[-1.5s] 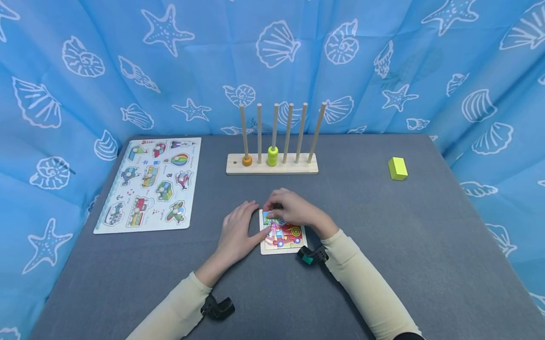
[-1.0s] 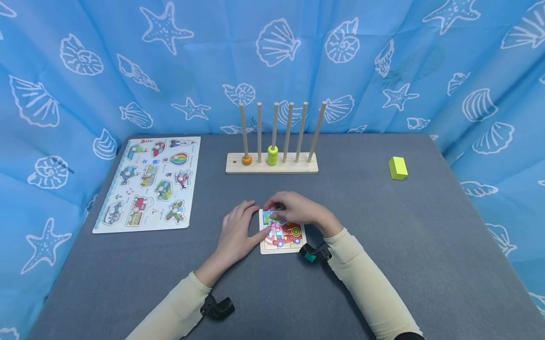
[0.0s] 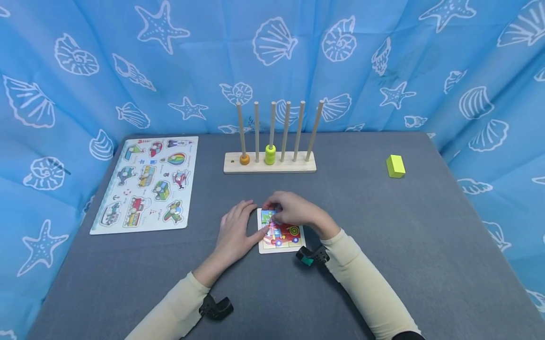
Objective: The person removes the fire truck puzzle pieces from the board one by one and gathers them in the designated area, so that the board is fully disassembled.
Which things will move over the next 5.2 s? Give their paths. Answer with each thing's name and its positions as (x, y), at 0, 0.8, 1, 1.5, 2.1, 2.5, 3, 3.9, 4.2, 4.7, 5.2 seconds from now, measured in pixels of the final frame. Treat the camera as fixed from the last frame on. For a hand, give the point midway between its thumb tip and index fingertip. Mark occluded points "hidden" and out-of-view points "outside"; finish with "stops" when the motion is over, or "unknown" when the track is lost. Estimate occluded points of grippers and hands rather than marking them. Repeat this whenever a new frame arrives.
blue and green corner puzzle piece: (267, 216) (273, 214) (272, 214) (268, 213) (268, 217) (268, 216) (284, 203) (318, 208) stops
right hand: (273, 214) (277, 215) (274, 215) (271, 214) (272, 211) (271, 212) (287, 198) (326, 203) (326, 206) (311, 206) (286, 216)

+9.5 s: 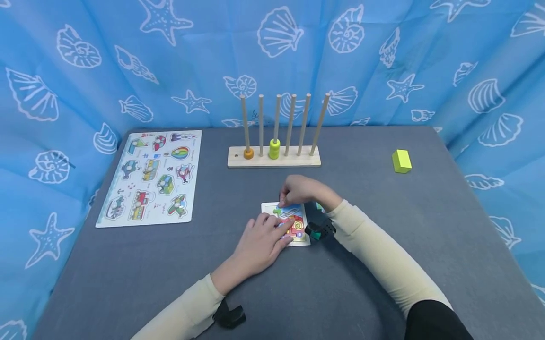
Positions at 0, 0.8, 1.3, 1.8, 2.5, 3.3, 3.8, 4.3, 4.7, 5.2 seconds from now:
blue corner puzzle piece with red tab: (295, 210) (295, 210) (295, 210) (295, 210) (295, 210) (296, 208) (295, 207) (295, 207) (297, 203) (340, 193)
left hand: (298, 230) (305, 225) (305, 225) (305, 225) (305, 227) (287, 221) stops
right hand: (288, 206) (287, 206) (288, 205) (289, 205) (288, 206) (302, 208) (301, 206) (300, 205) (303, 202) (346, 190)

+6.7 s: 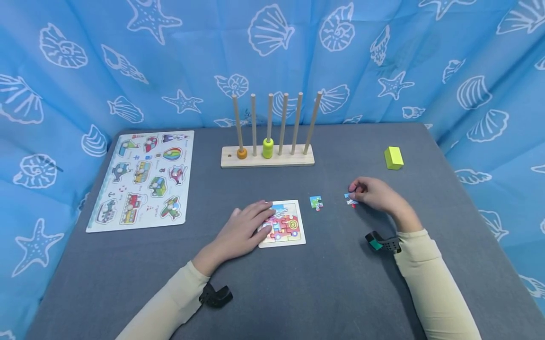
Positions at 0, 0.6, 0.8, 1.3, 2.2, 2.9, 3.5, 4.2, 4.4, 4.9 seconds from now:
blue edge puzzle piece with green tab: (278, 208) (278, 208) (278, 208) (278, 209) (305, 197) (332, 199) stops
left hand: (279, 220) (271, 211) (270, 213) (270, 218) (271, 218) (270, 217) (271, 217) (271, 217) (273, 218) (278, 220)
right hand: (357, 194) (295, 203) (286, 208) (285, 210) (311, 193) (339, 194) (338, 194) (314, 203) (303, 213) (299, 220)

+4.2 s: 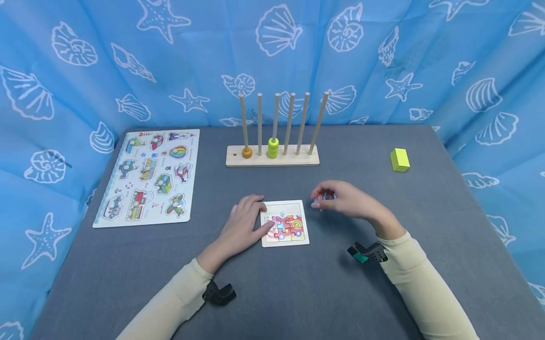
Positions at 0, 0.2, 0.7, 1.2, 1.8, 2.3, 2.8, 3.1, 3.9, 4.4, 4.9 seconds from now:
red puzzle piece with yellow hose coil: (295, 222) (295, 222) (295, 222) (295, 221) (295, 223) (295, 223) (295, 223) (295, 222) (342, 215) (367, 221) (366, 219)
left hand: (275, 217) (277, 218) (282, 220) (282, 222) (287, 231) (296, 243) (296, 242) (297, 241) (292, 235) (289, 229) (288, 227)
right hand: (319, 203) (308, 214) (304, 221) (303, 219) (299, 217) (300, 217) (300, 217) (299, 216) (347, 209) (372, 216) (375, 220)

